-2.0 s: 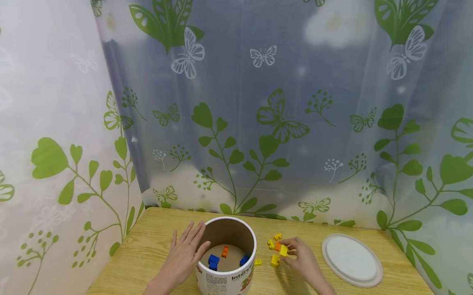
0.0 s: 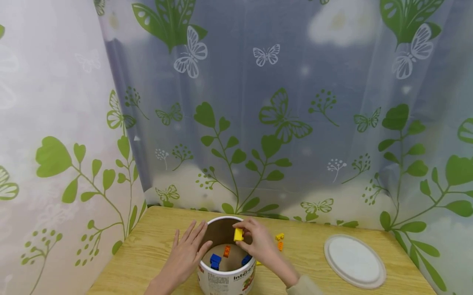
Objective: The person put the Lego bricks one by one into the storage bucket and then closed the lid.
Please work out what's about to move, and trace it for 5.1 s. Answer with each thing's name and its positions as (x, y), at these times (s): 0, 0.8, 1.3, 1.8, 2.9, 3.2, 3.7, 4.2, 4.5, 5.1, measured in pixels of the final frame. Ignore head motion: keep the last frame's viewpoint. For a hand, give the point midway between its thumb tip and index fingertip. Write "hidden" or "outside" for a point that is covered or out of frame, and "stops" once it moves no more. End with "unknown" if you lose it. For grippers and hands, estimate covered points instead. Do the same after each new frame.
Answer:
yellow square Lego brick: (277, 261) (277, 261) (277, 261) (277, 257) (278, 251) (278, 247) (276, 235) (258, 227) (247, 228) (237, 247)
right hand: (235, 230) (250, 221) (266, 228) (270, 248) (272, 246) (273, 243) (270, 231) (254, 223) (243, 224) (237, 229)

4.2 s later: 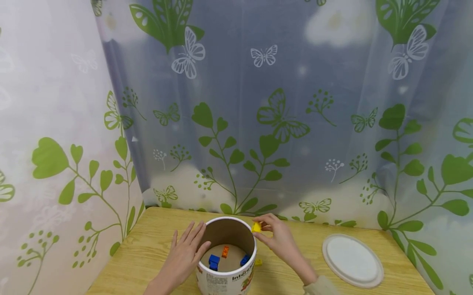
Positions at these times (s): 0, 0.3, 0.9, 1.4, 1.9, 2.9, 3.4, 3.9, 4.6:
yellow square Lego brick: (256, 227) (245, 229) (235, 248) hidden hidden hidden hidden hidden hidden
right hand: (252, 223) (241, 225) (236, 230) (248, 220) (266, 215) (271, 230) (273, 236) (276, 233) (275, 227)

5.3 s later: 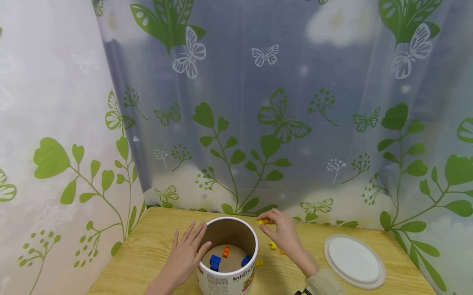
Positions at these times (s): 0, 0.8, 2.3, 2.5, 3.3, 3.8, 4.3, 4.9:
flat yellow Lego brick: (263, 221) (243, 231) (239, 263) stops
orange Lego brick: (282, 252) (282, 252) (282, 252) (282, 252) (283, 247) (285, 244) (283, 237) (274, 229)
right hand: (257, 220) (239, 227) (275, 227) (276, 233) (277, 245) (278, 241) (277, 234) (268, 225)

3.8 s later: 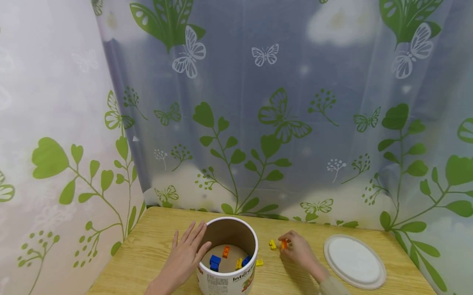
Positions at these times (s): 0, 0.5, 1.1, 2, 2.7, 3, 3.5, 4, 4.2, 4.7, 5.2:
orange Lego brick: (285, 244) (283, 238) (274, 229) (243, 232) (236, 250) stops
right hand: (278, 241) (277, 235) (268, 225) (240, 228) (243, 225) (252, 219) (264, 223) (266, 236) (267, 241) (271, 238) (270, 231)

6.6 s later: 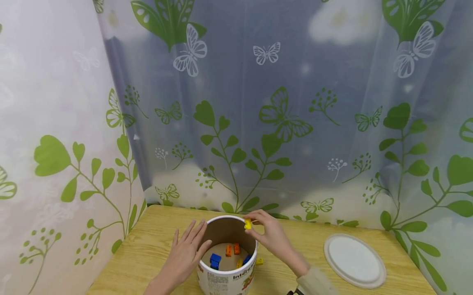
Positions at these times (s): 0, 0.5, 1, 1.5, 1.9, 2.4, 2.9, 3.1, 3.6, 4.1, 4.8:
small yellow Lego brick: (248, 224) (233, 232) (231, 263) stops
flat yellow Lego brick: (259, 261) (259, 261) (259, 261) (259, 261) (259, 261) (259, 261) (259, 262) (259, 261) (270, 244) (275, 232) (246, 225)
right hand: (244, 220) (230, 227) (232, 225) (248, 215) (258, 224) (257, 251) (257, 256) (258, 255) (266, 240) (270, 228) (244, 222)

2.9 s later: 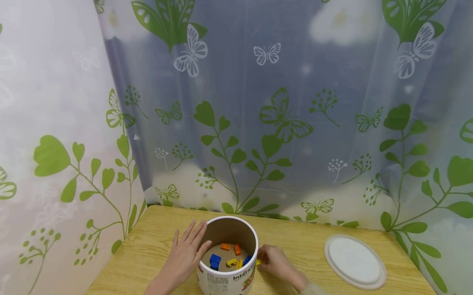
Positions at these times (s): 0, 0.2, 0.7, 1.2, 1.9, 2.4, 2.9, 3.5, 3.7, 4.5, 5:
flat yellow Lego brick: (259, 262) (259, 261) (270, 245) (275, 233) (246, 226) (231, 233) (234, 256) stops
right hand: (257, 257) (258, 256) (266, 240) (270, 229) (244, 223) (229, 229) (230, 225) (245, 216) (252, 214) (252, 236) (254, 244)

